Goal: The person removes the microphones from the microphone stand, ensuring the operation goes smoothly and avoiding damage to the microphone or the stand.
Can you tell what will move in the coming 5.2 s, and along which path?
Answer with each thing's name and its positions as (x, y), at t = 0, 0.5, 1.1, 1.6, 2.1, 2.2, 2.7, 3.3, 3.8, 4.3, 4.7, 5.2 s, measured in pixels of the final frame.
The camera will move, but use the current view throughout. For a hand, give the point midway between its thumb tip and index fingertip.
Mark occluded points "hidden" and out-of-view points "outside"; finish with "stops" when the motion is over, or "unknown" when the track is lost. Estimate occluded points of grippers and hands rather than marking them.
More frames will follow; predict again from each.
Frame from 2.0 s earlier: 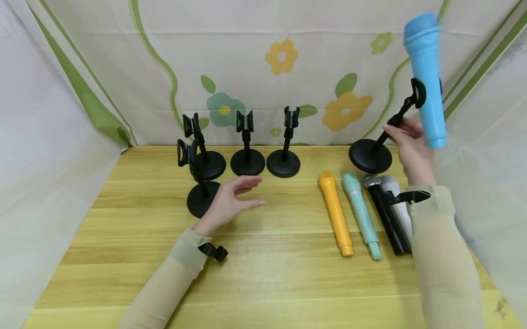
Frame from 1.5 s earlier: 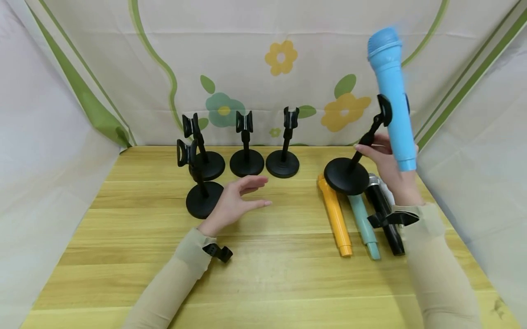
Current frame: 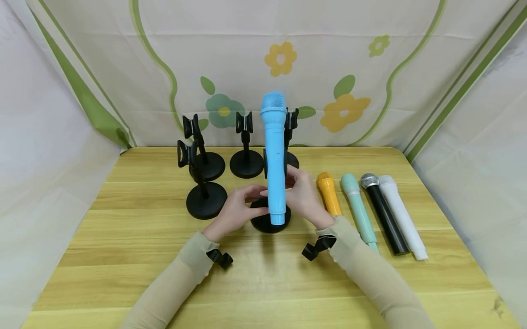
light blue microphone: (276, 160) (274, 160) (273, 161) (273, 160) (273, 160) (273, 160) (270, 157) (270, 145) (269, 144) (269, 145) (269, 143) (270, 138)
right hand: (270, 187) (270, 186) (300, 154) (278, 141) (272, 143) (272, 143) (269, 140) (268, 128) (270, 134) (273, 144) (272, 142) (272, 137)

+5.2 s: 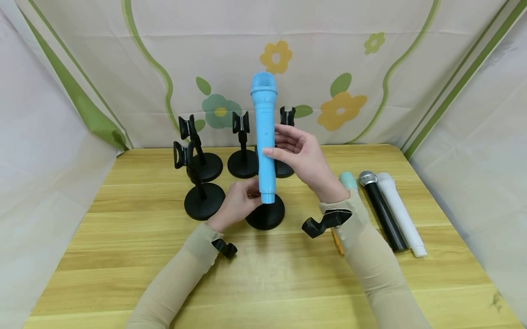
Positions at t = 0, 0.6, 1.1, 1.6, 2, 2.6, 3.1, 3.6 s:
light blue microphone: (266, 138) (266, 130) (266, 129) (265, 129) (265, 129) (266, 128) (266, 123) (267, 112)
right hand: (268, 136) (269, 129) (268, 128) (269, 129) (268, 136) (268, 135) (270, 128) (270, 119)

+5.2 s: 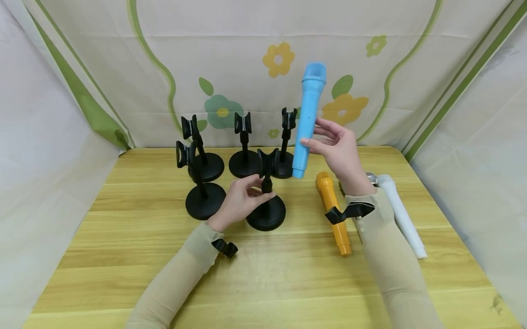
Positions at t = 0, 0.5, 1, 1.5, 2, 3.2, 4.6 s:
light blue microphone: (308, 121) (316, 151) (314, 178) (311, 196) (308, 206) (307, 212) (308, 212)
right hand: (308, 128) (318, 156) (317, 180) (313, 196) (311, 206) (310, 210) (312, 172)

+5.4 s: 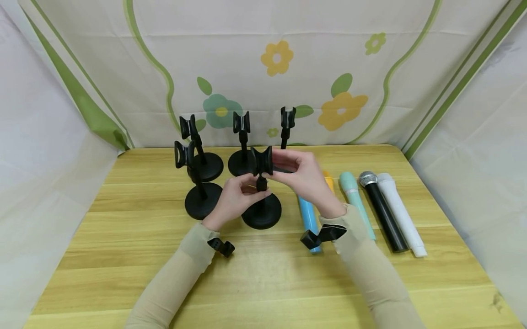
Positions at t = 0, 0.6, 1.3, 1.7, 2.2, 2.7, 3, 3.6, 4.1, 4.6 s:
black microphone stand with round base: (262, 190) (262, 190) (261, 190) (261, 190) (261, 191) (261, 191) (261, 192) (262, 191) (258, 184) (254, 175)
left hand: (267, 189) (267, 190) (266, 190) (267, 190) (267, 189) (267, 189) (268, 190) (267, 192) (261, 186) (259, 177)
right hand: (266, 162) (262, 167) (262, 168) (262, 169) (263, 174) (263, 175) (261, 176) (261, 176) (256, 167) (254, 157)

